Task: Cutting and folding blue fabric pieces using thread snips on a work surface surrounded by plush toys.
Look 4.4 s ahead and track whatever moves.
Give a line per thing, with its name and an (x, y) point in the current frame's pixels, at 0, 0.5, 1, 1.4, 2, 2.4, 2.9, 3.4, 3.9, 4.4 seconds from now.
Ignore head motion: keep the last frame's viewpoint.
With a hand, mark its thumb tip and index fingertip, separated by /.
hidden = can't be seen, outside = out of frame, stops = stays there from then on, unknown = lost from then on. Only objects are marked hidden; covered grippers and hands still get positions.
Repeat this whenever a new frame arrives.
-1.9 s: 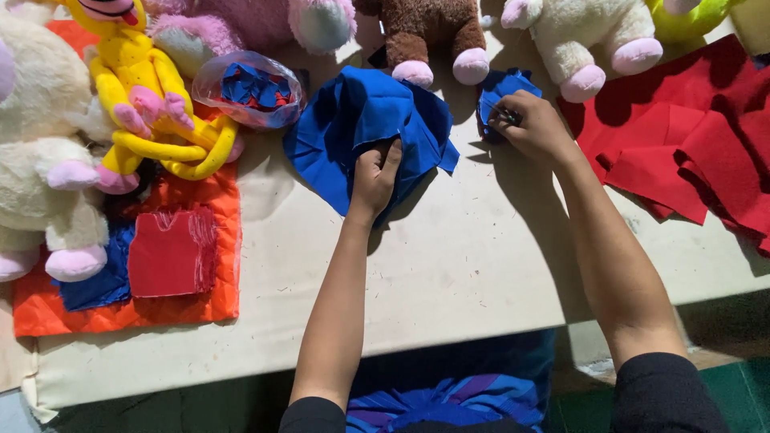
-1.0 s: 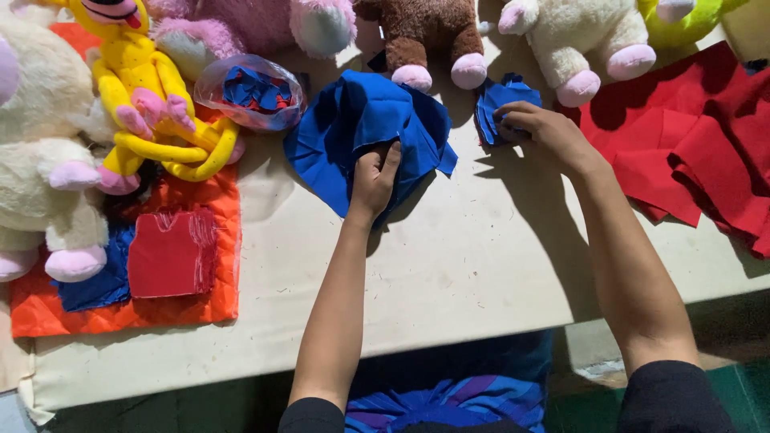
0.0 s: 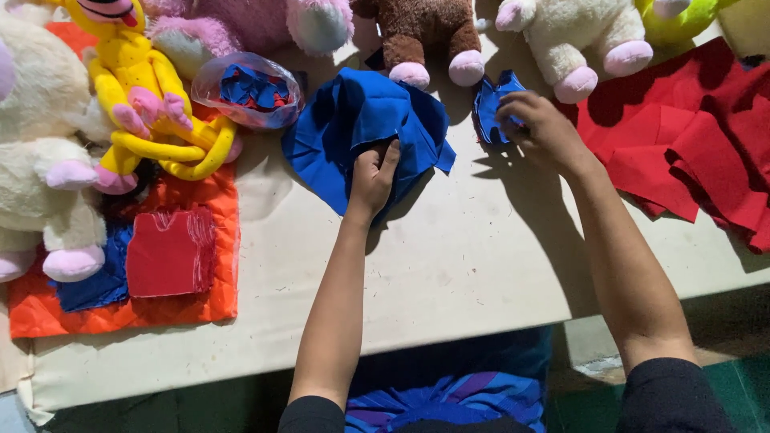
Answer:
large blue fabric: (366, 135) (365, 135) (365, 134) (365, 134) (364, 133) (364, 137) (365, 136) (366, 136) (404, 142) (423, 173)
small cut blue fabric pieces: (497, 106) (499, 113) (496, 108) (491, 101) (493, 102) (486, 108) (500, 100) (514, 102) stops
red thread snips: hidden (509, 76) (516, 73) (484, 106) (481, 107) (494, 101) hidden hidden hidden hidden
green pen: hidden hidden hidden hidden (481, 107) (491, 101) (498, 110) (506, 122) stops
left hand: (399, 142)/(393, 174) (399, 147)/(388, 174) (398, 147)/(392, 173) (397, 147)/(395, 175) (398, 149)/(395, 176) (401, 151)/(389, 179) (403, 150)/(394, 177) (417, 157)/(404, 170) (432, 178)/(415, 212) (444, 152)/(414, 122)
right hand: (507, 132)/(501, 119) (516, 85)/(510, 72) (520, 78)/(519, 66) (490, 117)/(480, 92) (486, 120)/(485, 91) (508, 103)/(507, 71) (463, 123)/(478, 82) (464, 119)/(470, 103) (488, 98)/(483, 96) (486, 134)/(482, 127)

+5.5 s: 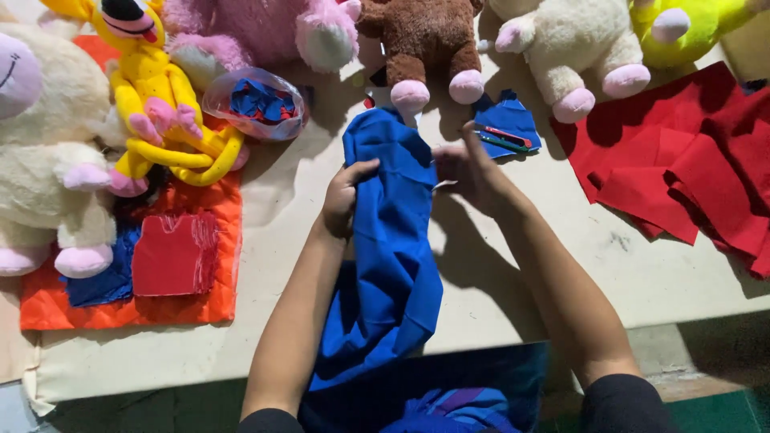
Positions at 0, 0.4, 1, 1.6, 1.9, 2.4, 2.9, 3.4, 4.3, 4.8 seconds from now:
large blue fabric: (387, 247) (425, 236) (434, 276) (389, 276) (398, 282) stops
white paper template: (383, 100) (383, 100) (383, 100) (383, 100) (383, 100) (383, 100) (383, 100) (383, 100) (381, 112) (350, 124)
small pale tailor's chalk: hidden hidden (380, 120) (380, 120) (380, 120) (380, 120) (380, 120) (383, 137) (389, 165) (360, 144)
left hand: (380, 161)/(380, 146) (411, 239)/(401, 239) (413, 200)/(366, 142) (349, 178)/(329, 144) (429, 243)/(413, 185) (404, 225)/(388, 163) (414, 239)/(388, 177) (383, 134)/(382, 116) (393, 159)/(390, 150) (366, 145)/(359, 148)
right hand: (470, 120)/(423, 155) (472, 120)/(475, 117) (423, 149)/(415, 126) (412, 173)/(412, 151) (425, 163)/(416, 142) (393, 190)/(400, 157) (394, 191)/(409, 157) (396, 187)/(407, 157) (416, 144)/(409, 135) (387, 149)/(383, 149)

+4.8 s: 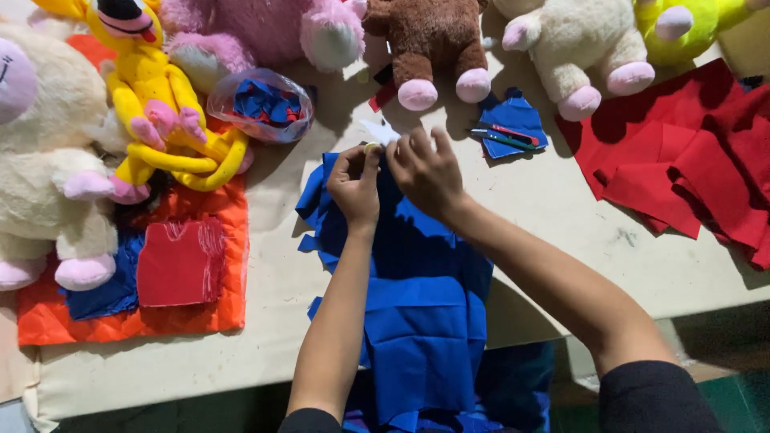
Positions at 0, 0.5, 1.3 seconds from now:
white paper template: (383, 132) (408, 174) (422, 174)
small pale tailor's chalk: (372, 148) (388, 160) hidden
left hand: (377, 148)/(370, 152) (395, 154)/(391, 161) (426, 189)/(418, 186)
right hand: (399, 152)/(395, 152) (420, 177)/(416, 169) (454, 154)/(454, 154)

